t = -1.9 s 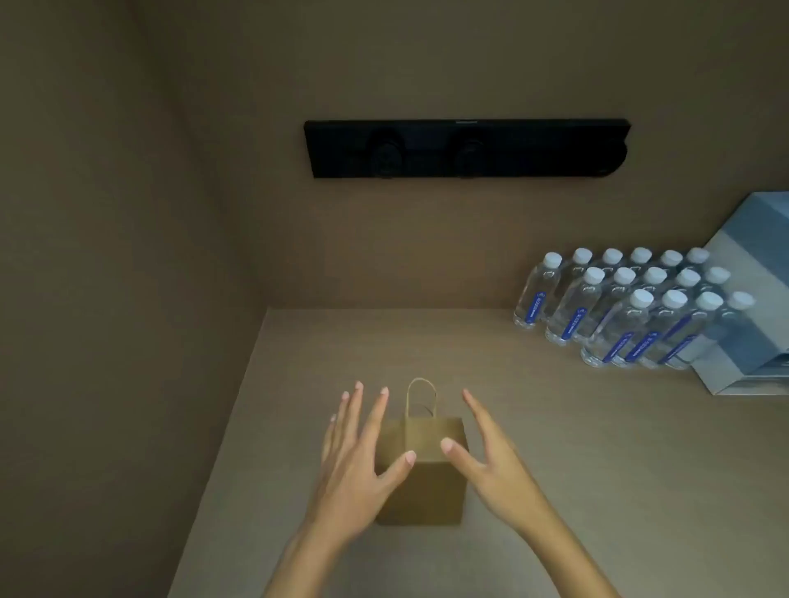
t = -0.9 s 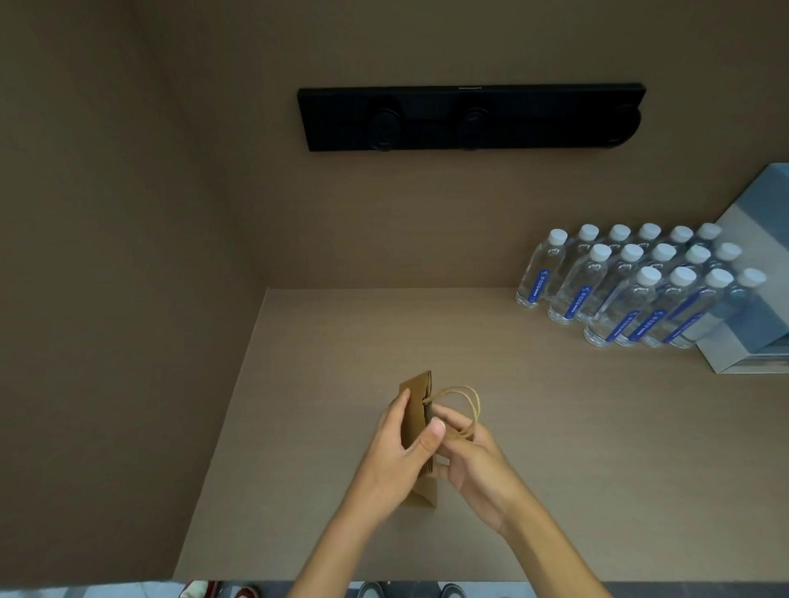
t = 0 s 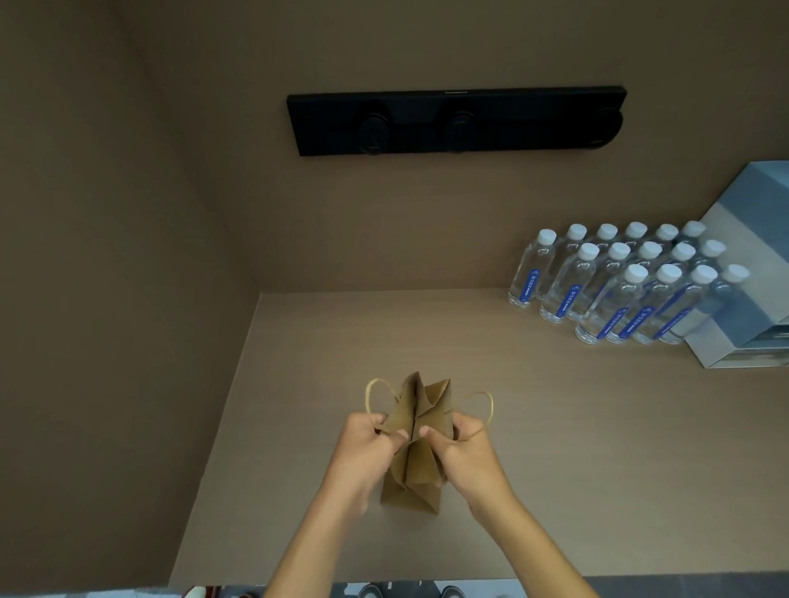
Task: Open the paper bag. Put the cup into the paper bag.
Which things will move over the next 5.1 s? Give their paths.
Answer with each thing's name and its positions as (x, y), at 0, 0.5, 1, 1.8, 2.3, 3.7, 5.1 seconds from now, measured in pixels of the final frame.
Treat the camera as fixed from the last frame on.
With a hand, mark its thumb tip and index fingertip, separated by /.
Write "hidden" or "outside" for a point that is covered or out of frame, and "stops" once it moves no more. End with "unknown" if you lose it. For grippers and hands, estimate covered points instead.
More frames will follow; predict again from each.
brown paper bag: (415, 444) (414, 446) (404, 444) (409, 459) (416, 447) (439, 451) (434, 446)
left hand: (404, 436)/(411, 446) (334, 431)/(337, 428) (386, 386)/(383, 376) (377, 430)/(364, 420) (376, 464)/(381, 395) (390, 472)/(407, 404) (381, 467)/(401, 399)
right hand: (423, 428)/(424, 440) (486, 442)/(470, 392) (435, 515)/(430, 433) (459, 453)/(443, 438) (436, 464)/(428, 464) (426, 484)/(421, 474) (427, 476)/(427, 483)

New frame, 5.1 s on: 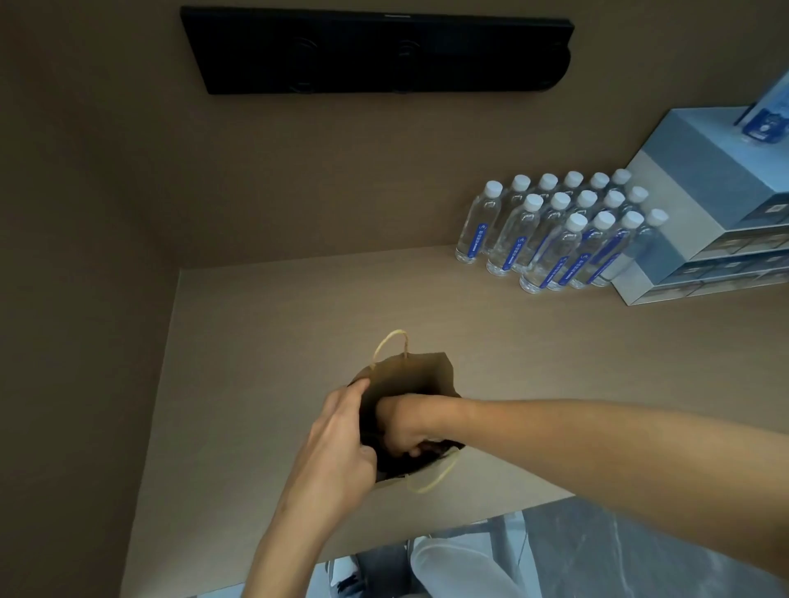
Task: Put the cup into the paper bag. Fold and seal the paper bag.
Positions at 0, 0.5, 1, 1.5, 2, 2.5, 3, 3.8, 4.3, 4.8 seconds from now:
brown paper bag: (407, 417) (404, 416) (412, 418) (406, 417) (402, 414) (393, 411) (395, 418) (396, 433) (399, 438) (403, 440)
white and blue paper cup: hidden hidden (398, 447) (387, 439) (376, 430) (377, 423) (377, 423) hidden hidden hidden
left hand: (353, 448)/(367, 374) (352, 445)/(366, 373) (356, 446)/(367, 374) (362, 440)/(371, 368) (354, 435)/(366, 370) (378, 432)/(361, 362) (385, 463)/(339, 376) (332, 430)/(358, 397) (348, 424)/(377, 403) (348, 425)/(377, 401)
right hand: (400, 446)/(401, 453) (395, 456)/(388, 464) (415, 412)/(431, 418) (381, 437)/(367, 428) (393, 406)/(390, 409) (483, 456)/(455, 355) (433, 453)/(424, 378) (444, 414)/(421, 384) (446, 416)/(423, 404) (449, 408)/(427, 398)

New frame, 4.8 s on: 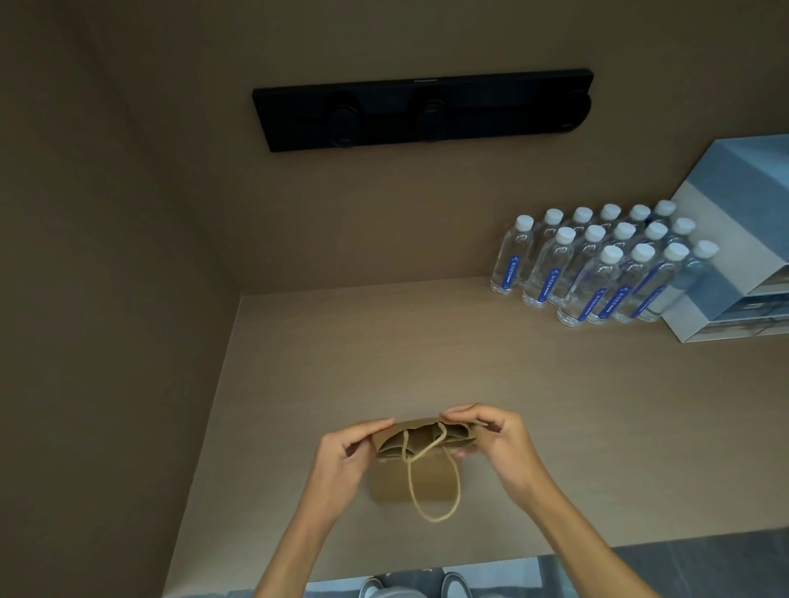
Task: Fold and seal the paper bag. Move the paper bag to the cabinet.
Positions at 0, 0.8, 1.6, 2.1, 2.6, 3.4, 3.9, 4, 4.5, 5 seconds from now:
brown paper bag: (418, 459) (413, 458) (500, 466) outside outside outside outside outside outside outside
left hand: (369, 441)/(396, 419) (389, 445)/(386, 426) (469, 435)/(470, 430) outside outside outside outside outside outside outside
right hand: (468, 433)/(446, 422) (438, 445)/(442, 426) (541, 456)/(546, 454) outside outside outside outside outside outside outside

